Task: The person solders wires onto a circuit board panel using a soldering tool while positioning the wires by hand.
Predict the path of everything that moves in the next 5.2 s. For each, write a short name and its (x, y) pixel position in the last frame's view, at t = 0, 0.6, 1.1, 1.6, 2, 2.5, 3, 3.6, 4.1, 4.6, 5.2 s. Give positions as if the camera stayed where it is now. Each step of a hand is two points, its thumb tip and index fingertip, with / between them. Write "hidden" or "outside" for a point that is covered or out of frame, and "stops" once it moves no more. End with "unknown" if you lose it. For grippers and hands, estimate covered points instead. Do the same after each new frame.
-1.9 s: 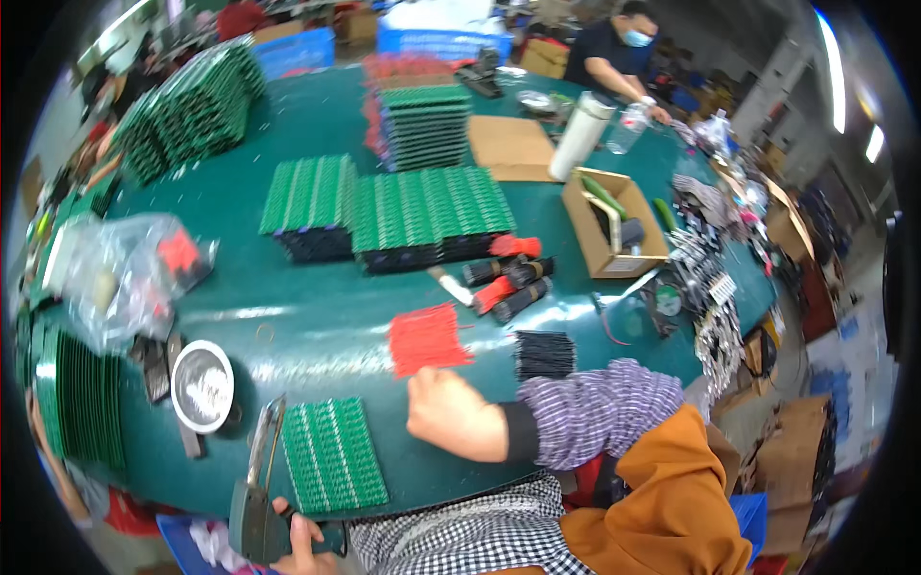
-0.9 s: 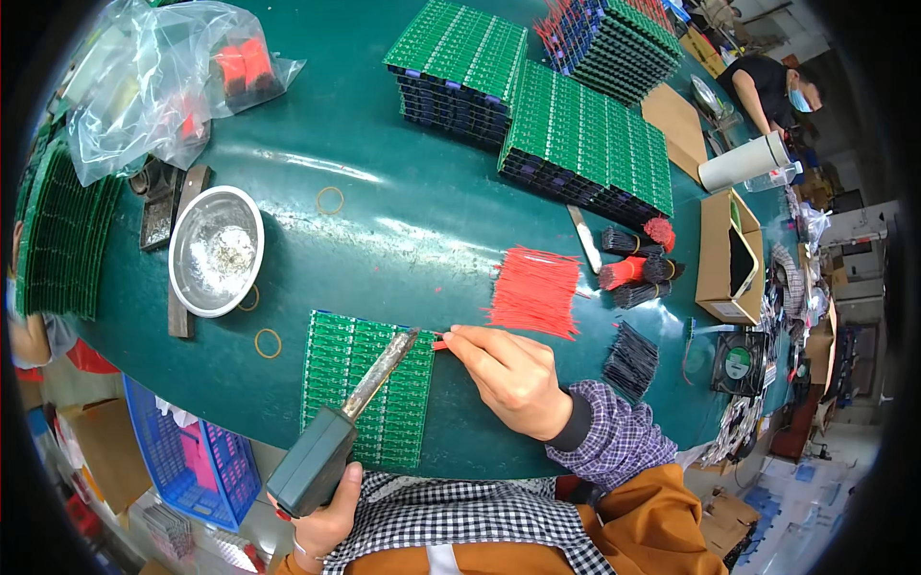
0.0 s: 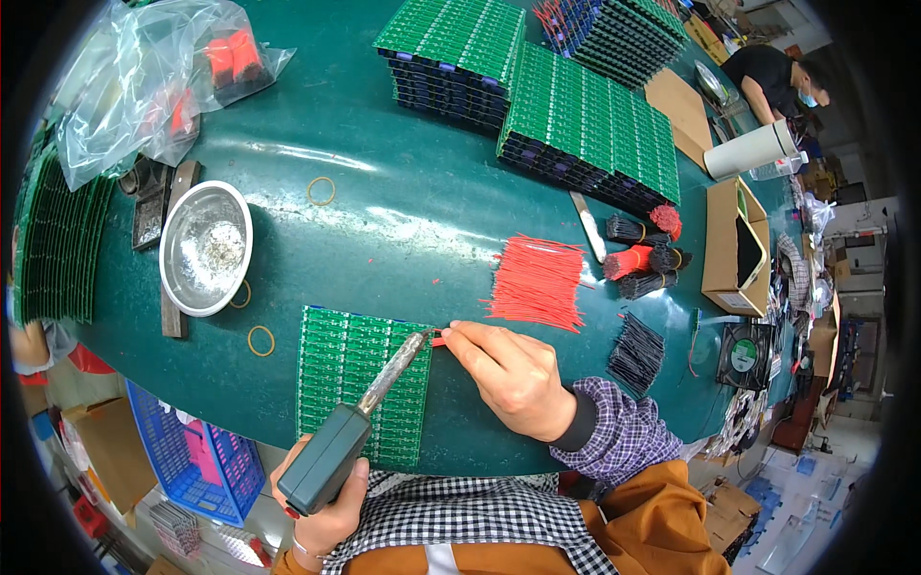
dark green soldering gun: (338, 436) (327, 447) (338, 435) (325, 450) (323, 449) (326, 445) (338, 434) (132, 422) (317, 434) (322, 430) (280, 430)
left hand: (360, 467)/(343, 448) (347, 476)/(330, 458) (361, 467)/(343, 448) (347, 480)/(328, 459) (350, 477)/(331, 456) (352, 477)/(332, 454) (358, 463)/(342, 446) (176, 428)/(153, 406) (347, 468)/(326, 448) (351, 464)/(331, 442) (309, 462)/(268, 435)

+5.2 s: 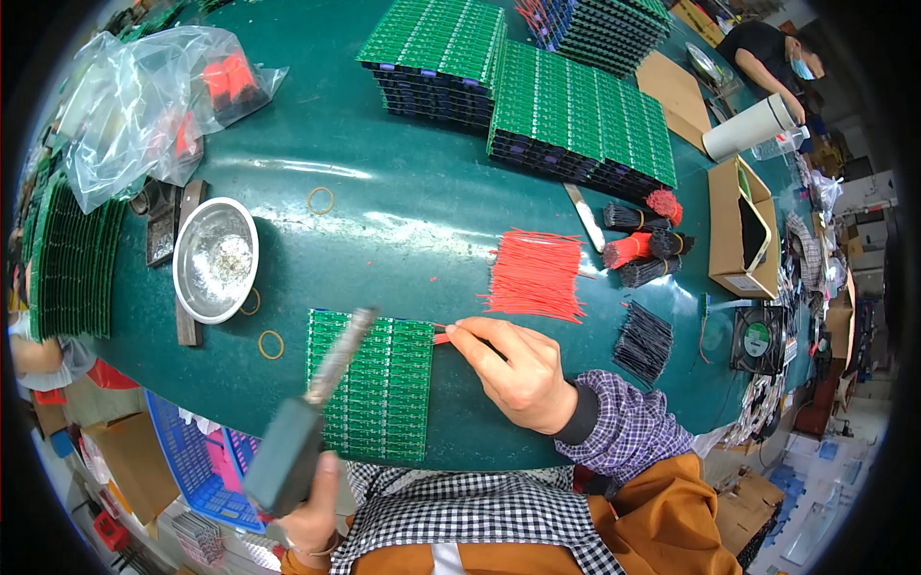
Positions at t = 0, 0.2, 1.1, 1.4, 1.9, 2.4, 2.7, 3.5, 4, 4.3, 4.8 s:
dark green soldering gun: (294, 431) (124, 522) (329, 426) (330, 424) (319, 430) (313, 433) (301, 438) (326, 439) (332, 438) (322, 445) (332, 438)
left hand: (322, 461)/(282, 436) (172, 518)/(151, 478) (349, 462)/(331, 438) (349, 458)/(335, 436) (342, 467)/(318, 442) (334, 463)/(306, 436) (327, 467)/(298, 439) (352, 474)/(327, 450) (352, 470)/(336, 449) (346, 477)/(331, 456) (355, 472)/(335, 449)

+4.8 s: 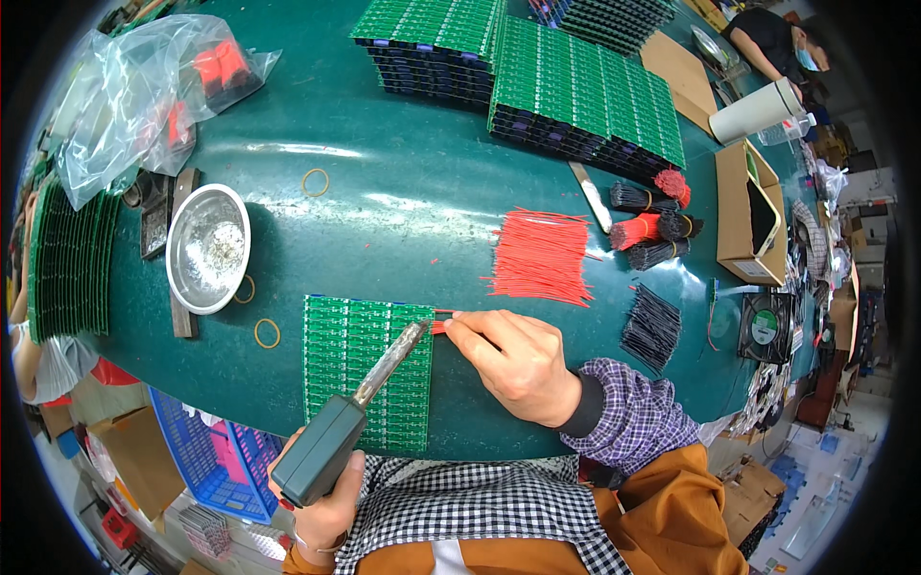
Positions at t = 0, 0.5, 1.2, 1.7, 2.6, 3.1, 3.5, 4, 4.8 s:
dark green soldering gun: (332, 428) (317, 436) (324, 436) (327, 429) (326, 431) (335, 429) (311, 435) (274, 398) (283, 411)
left hand: (356, 462)/(335, 439) (346, 470)/(327, 447) (354, 466)/(332, 444) (350, 462)/(329, 437) (349, 460)/(330, 440) (355, 461)/(339, 441) (337, 467)/(306, 438) (308, 470)/(298, 418) (320, 474)/(290, 418)

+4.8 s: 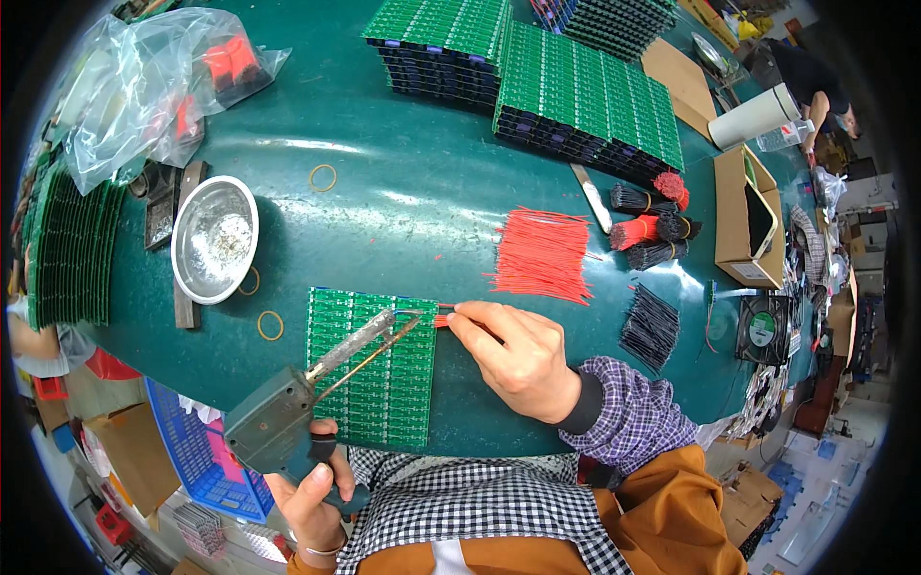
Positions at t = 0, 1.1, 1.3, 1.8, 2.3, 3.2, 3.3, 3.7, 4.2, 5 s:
dark green soldering gun: (283, 404) (331, 435) (337, 435) (336, 435) (334, 440) (333, 445) (334, 445) (344, 441) (333, 446) (332, 452)
small bunch of red wires: (442, 321) (442, 333) (441, 333) (441, 333) (441, 332) (440, 340) (441, 340) (439, 341) (438, 342) (440, 349)
left hand: (319, 468)/(291, 412) (364, 472)/(348, 455) (368, 472)/(353, 456) (367, 469)/(356, 459) (368, 474)/(357, 458) (368, 482)/(359, 465) (368, 481)/(360, 465) (373, 477)/(360, 467) (369, 480)/(360, 469) (366, 485)/(358, 470)
right hand: (471, 333)/(459, 319) (465, 344)/(456, 332) (465, 347)/(455, 332) (466, 347)/(456, 332) (467, 346)/(456, 331) (465, 353)/(456, 343) stops

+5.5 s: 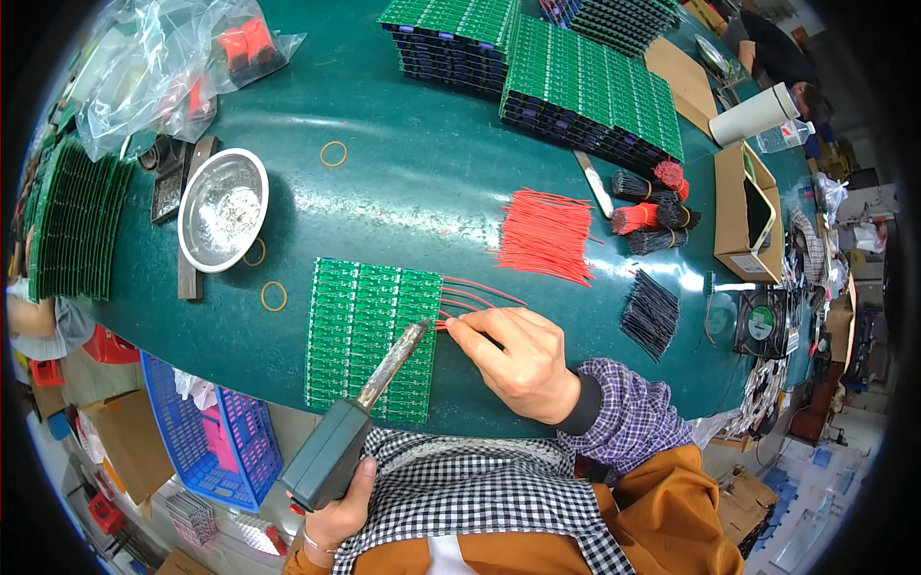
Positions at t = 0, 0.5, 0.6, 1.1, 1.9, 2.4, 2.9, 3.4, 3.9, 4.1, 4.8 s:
small bunch of red wires: (442, 323) (442, 325) (442, 326) (442, 325) (440, 333) (440, 335) (441, 335) (440, 337) stops

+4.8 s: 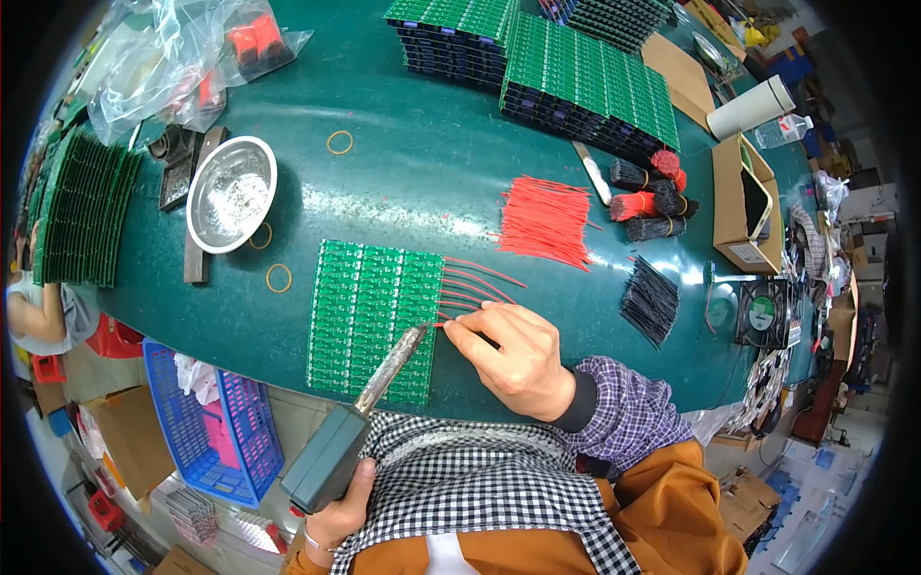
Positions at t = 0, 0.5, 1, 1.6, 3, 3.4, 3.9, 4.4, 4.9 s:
dark green soldering gun: (338, 433) (336, 435) (341, 436) (344, 438) (297, 420) (317, 414) (343, 397) (345, 393) (335, 408)
small bunch of red wires: (440, 323) (440, 325) (442, 331) (440, 332) (483, 310) stops
left hand: (365, 466)/(354, 456) (365, 466)/(357, 455) (368, 469)/(357, 461) (369, 468)/(357, 464) (337, 451)/(331, 432) (348, 441)/(323, 415) (379, 431)/(361, 406) (375, 428)/(351, 402) (374, 445)/(350, 420)
right hand: (462, 338)/(454, 327) (462, 339)/(455, 328) (458, 344)/(451, 338) (457, 344)/(451, 339) (538, 279)/(544, 275) (536, 237)/(535, 221) (544, 227)/(541, 224) (552, 221)/(548, 213) (535, 292)/(538, 290)

